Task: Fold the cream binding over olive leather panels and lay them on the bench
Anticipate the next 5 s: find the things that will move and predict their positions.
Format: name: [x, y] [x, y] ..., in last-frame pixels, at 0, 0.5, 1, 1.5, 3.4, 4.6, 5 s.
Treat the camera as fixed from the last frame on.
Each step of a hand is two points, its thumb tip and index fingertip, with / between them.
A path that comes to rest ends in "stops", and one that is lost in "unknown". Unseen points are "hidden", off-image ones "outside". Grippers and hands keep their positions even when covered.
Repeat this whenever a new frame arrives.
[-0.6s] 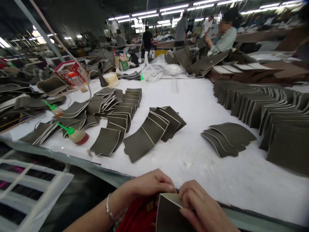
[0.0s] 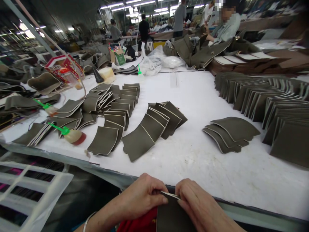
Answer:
olive leather panel: [173, 218] [176, 220] [180, 218] [187, 223] hidden [236, 130] [236, 130]
olive leather panel: [138, 143] [138, 143] [138, 143] [138, 143] [142, 144] [169, 195] [164, 199]
left hand: [165, 203]/[168, 209] [174, 205]/[180, 206] [176, 201]/[179, 205] [187, 202]/[185, 211] [146, 142]/[135, 126] [167, 179]/[165, 183] [169, 179]/[163, 183]
right hand: [183, 198]/[181, 208] [185, 197]/[186, 210] [183, 199]/[189, 207] [188, 199]/[195, 210] unknown

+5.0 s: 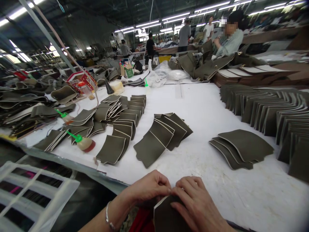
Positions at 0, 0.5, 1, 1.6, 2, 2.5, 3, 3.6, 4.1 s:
olive leather panel: [170, 216] [171, 224] [168, 214] [173, 225] [172, 226] [175, 228] [178, 230] outside outside
left hand: [174, 194]/[168, 198] [170, 200]/[169, 203] [165, 174]/[163, 177] [170, 214]/[172, 210] [164, 209]/[169, 218] [162, 211]/[169, 220] [172, 213]/[176, 218] [179, 212]/[183, 221] [179, 211]/[181, 217]
right hand: [175, 199]/[171, 196] [177, 202]/[178, 204] [185, 206]/[186, 215] [186, 209]/[185, 215] [182, 204]/[183, 213] [184, 207]/[184, 216] [187, 207]/[188, 217] [187, 210]/[183, 208] [189, 212]/[196, 223]

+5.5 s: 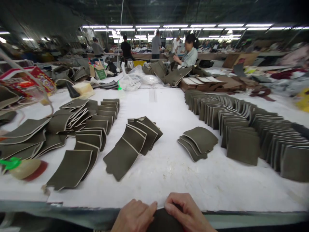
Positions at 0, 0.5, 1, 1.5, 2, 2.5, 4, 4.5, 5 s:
olive leather panel: [163, 222] [188, 169] [203, 138] [202, 140] stops
olive leather panel: [120, 159] [120, 159] [125, 160] [147, 187] [146, 218] [139, 228] outside outside outside

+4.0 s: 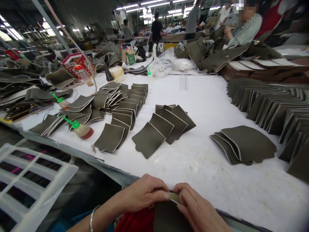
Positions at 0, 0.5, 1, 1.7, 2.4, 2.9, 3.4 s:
olive leather panel: [170, 217] [170, 219] [176, 220] [181, 220] [187, 222] [189, 227] [191, 227]
left hand: [169, 196]/[169, 203] [164, 201]/[166, 209] [175, 201]/[176, 211] [174, 201]/[178, 206] [187, 205]/[187, 214] [184, 206]/[179, 214] [189, 205]/[177, 213]
right hand: [183, 203]/[177, 205] [182, 197]/[181, 210] [184, 199]/[184, 205] [190, 202]/[196, 218] [195, 207]/[200, 219] [192, 209]/[202, 223] [190, 202]/[198, 222]

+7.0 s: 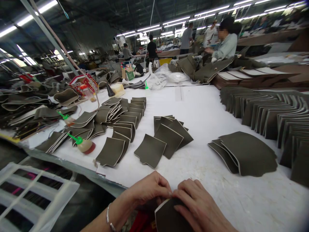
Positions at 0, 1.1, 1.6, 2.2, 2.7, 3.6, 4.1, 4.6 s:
olive leather panel: [170, 217] [175, 229] [169, 215] [175, 231] outside outside outside outside
left hand: [173, 196]/[170, 199] [172, 205]/[173, 210] [166, 181]/[167, 185] [174, 205]/[175, 219] [167, 220]/[172, 222] [175, 222]/[182, 228] [175, 218]/[179, 221] [182, 221]/[183, 227]
right hand: [180, 203]/[173, 201] [181, 207]/[180, 210] [175, 211]/[178, 215] [188, 220]/[186, 226] [184, 215]/[183, 227] [188, 223]/[181, 205] [186, 219]/[189, 226] [197, 221]/outside

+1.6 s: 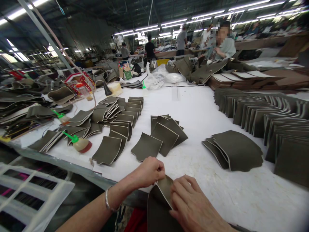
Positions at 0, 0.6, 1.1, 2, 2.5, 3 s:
olive leather panel: [163, 208] [169, 224] [166, 226] [175, 229] [176, 225] [180, 228]
left hand: [162, 176]/[163, 181] [168, 198]/[169, 212] [161, 213]/[166, 214] [169, 214]/[175, 219] [169, 211]/[173, 213] [176, 213]/[176, 219]
right hand: [169, 204]/[172, 207] [181, 213]/[180, 218] [178, 208]/[177, 218] [181, 215]/[175, 199] [180, 211]/[182, 218] [189, 212]/[194, 224]

